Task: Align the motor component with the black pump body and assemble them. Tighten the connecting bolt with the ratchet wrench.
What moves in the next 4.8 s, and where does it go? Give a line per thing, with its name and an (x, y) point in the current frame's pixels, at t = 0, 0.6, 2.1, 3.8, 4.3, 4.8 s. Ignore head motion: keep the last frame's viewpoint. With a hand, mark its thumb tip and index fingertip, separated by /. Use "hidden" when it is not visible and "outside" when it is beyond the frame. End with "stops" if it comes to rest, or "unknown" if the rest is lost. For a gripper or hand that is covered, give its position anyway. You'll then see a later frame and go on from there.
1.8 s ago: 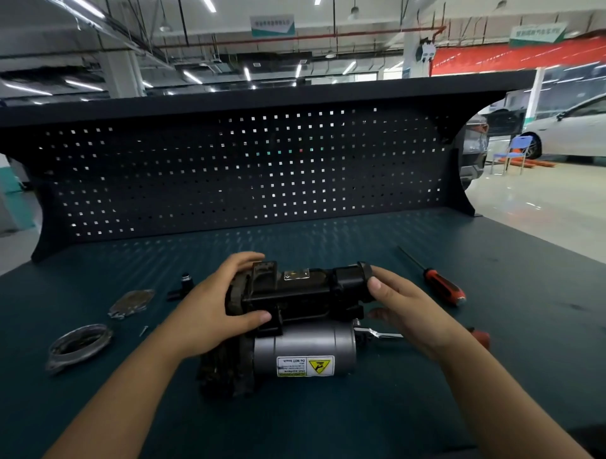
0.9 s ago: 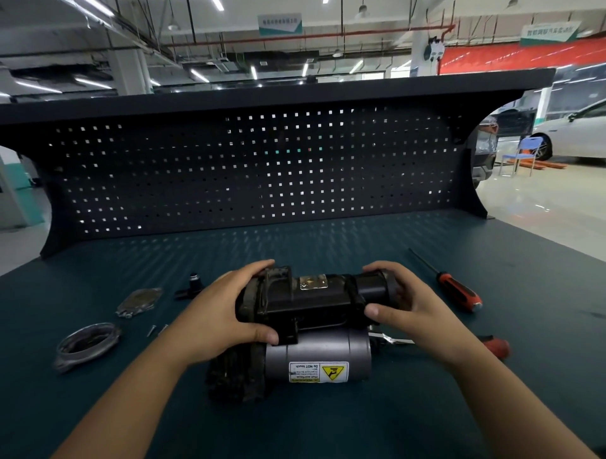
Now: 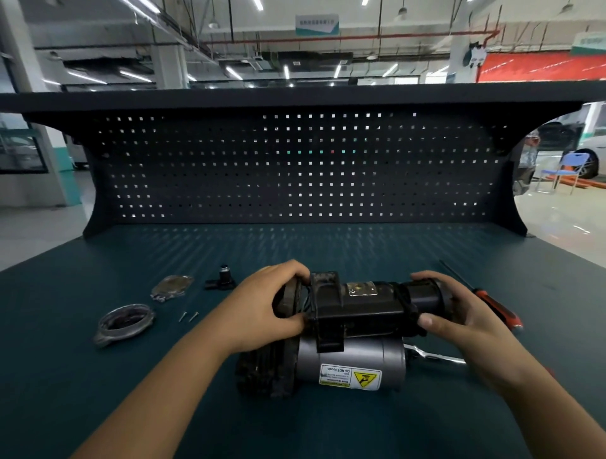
black cylindrical motor component: (374, 308) (385, 296) (355, 305) hidden hidden hidden
left hand: (309, 318)/(318, 285) (314, 316)/(312, 288) (311, 331)/(312, 271) unknown
right hand: (419, 326)/(409, 282) (424, 332)/(429, 281) (380, 327)/(388, 262) unknown

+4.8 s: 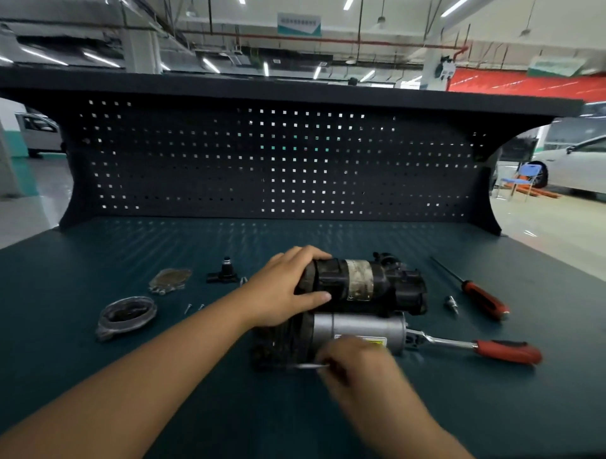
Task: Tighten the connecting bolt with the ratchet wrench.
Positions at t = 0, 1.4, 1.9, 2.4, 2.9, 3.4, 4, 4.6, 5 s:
black cylindrical motor component: hidden (354, 287) (358, 284) (362, 282) (366, 279) (368, 283) (369, 284) (369, 288) (369, 289)
red-handled ratchet wrench with extension: (464, 344) (464, 344) (464, 344) (464, 344) (464, 344) (442, 342) (589, 275) (542, 327) (533, 336)

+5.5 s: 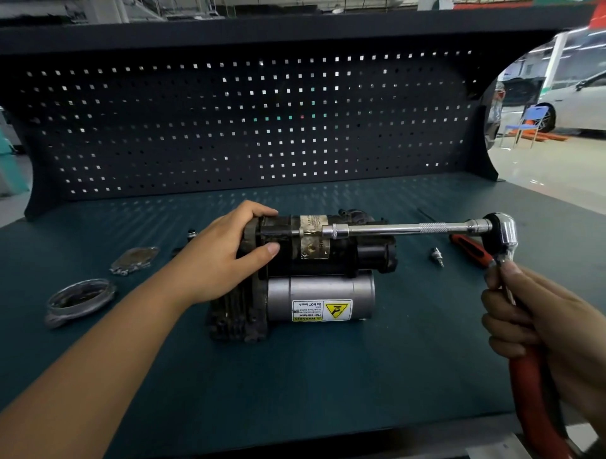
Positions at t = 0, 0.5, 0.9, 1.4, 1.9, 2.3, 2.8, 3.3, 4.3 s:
pump body with silver cylinder: (289, 300) (287, 299) (286, 297) (286, 298) (287, 299) (287, 299) (288, 299) (273, 298) (273, 298)
red-handled ratchet wrench with extension: (507, 281) (508, 277) (513, 281) (519, 280) (518, 271) (508, 285) (519, 273) (510, 282) (509, 270)
left hand: (279, 245)/(282, 214) (279, 250)/(282, 222) (289, 245)/(297, 217) (280, 246)/(291, 224) (305, 263)/(294, 222) (308, 257)/(290, 224) (327, 252)/(337, 213) (388, 226)/(374, 237) (378, 237)/(367, 241)
right hand: (500, 262)/(493, 288) (495, 258)/(481, 268) (494, 258)/(492, 222) (503, 262)/(496, 240) (515, 266)/(503, 235) (506, 275)/(518, 265) (511, 261)/(468, 240) (498, 263)/(462, 253) (477, 312)/(498, 320)

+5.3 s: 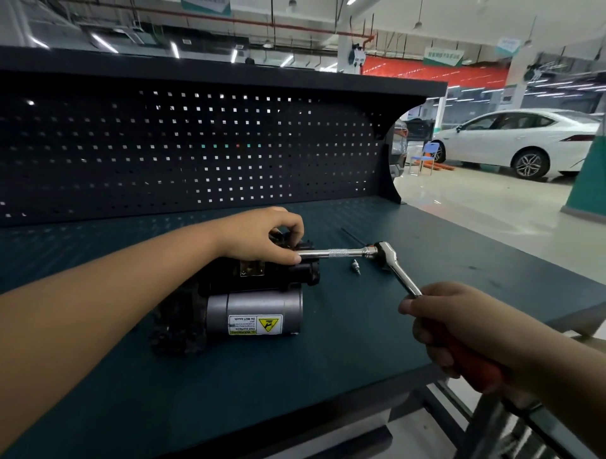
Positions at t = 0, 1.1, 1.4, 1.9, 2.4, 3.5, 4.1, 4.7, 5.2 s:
black cylindrical motor component: (260, 272) (247, 267) stops
red-handled ratchet wrench with extension: (407, 282) (396, 293) (408, 275) (405, 291) (395, 292) (393, 311) (387, 305) (383, 325) (383, 322)
left hand: (300, 259)/(296, 249) (354, 240)/(357, 239) (355, 248)/(355, 249) (352, 250)/(357, 247) (361, 243)/(354, 249) (359, 269)/(354, 271) (348, 279)/(349, 273) (363, 271)/(354, 276) (351, 257)/(344, 266)
right hand: (397, 309)/(404, 319) (381, 329)/(393, 340) (395, 291)/(402, 305) (384, 312)/(402, 327) (376, 318)/(389, 334) (369, 326)/(379, 347) (359, 322)/(369, 335) (344, 356)/(352, 366) (353, 348)/(358, 361)

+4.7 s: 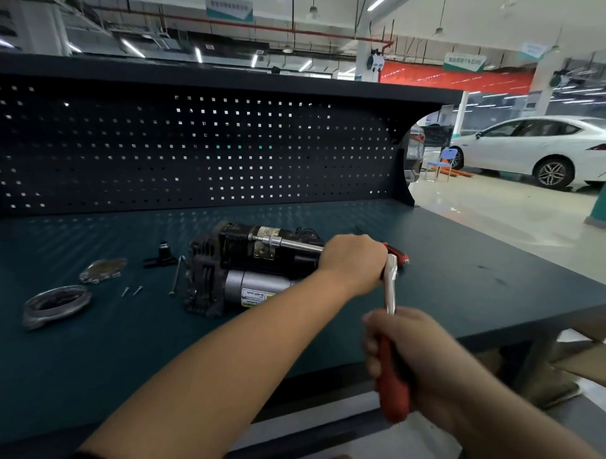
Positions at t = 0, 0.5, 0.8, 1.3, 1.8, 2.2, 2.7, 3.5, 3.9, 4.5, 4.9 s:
red-handled ratchet wrench with extension: (390, 296) (391, 297) (399, 267) (392, 261) (391, 276) (394, 267) (389, 261) (388, 284) (385, 296) (395, 263) (388, 288)
left hand: (375, 258)/(367, 263) (365, 246)/(358, 253) (365, 254)/(359, 249) (356, 260)/(353, 257) (363, 255)/(357, 255) (366, 257)/(357, 253) (360, 250)/(365, 247) (369, 249)/(362, 251) (372, 258)/(360, 260) (368, 241)/(365, 241) (367, 256)/(360, 258)
right hand: (357, 321)/(363, 328) (365, 318)/(369, 327) (372, 274)/(385, 278) (375, 270)/(386, 271) (358, 293)/(374, 299) (363, 286)/(381, 293) (364, 277)/(381, 281) (359, 302)/(365, 313) (356, 319)/(355, 320) (367, 280)/(385, 284) (357, 315)/(365, 318)

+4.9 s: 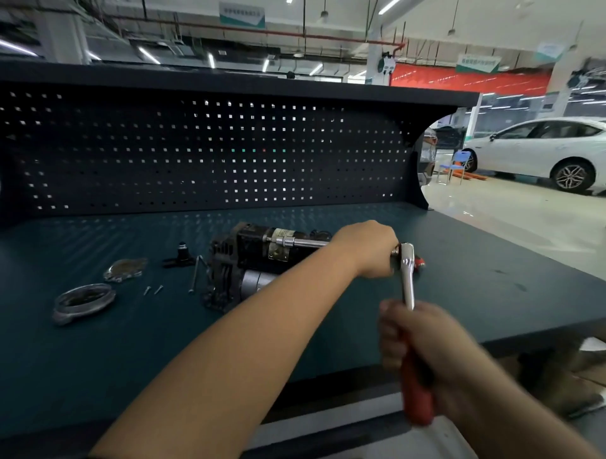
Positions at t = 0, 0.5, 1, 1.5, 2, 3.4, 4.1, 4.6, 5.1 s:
red-handled ratchet wrench with extension: (409, 291) (413, 277) (411, 270) (410, 258) (410, 251) (406, 253) (393, 297) (395, 293) (399, 276)
left hand: (384, 258)/(378, 261) (379, 248)/(377, 250) (380, 246)/(376, 247) (383, 240)/(378, 239) (377, 240)/(376, 239) (381, 236)/(379, 234) (380, 262)/(371, 261) (382, 256)/(369, 257) (376, 240)/(369, 244)
right hand: (377, 316)/(386, 320) (380, 296)/(395, 301) (374, 286)/(393, 291) (375, 273)/(395, 276) (376, 265)/(396, 270) (373, 266)/(386, 271) (364, 322)/(354, 317) (366, 301)/(359, 308) (367, 283)/(365, 296)

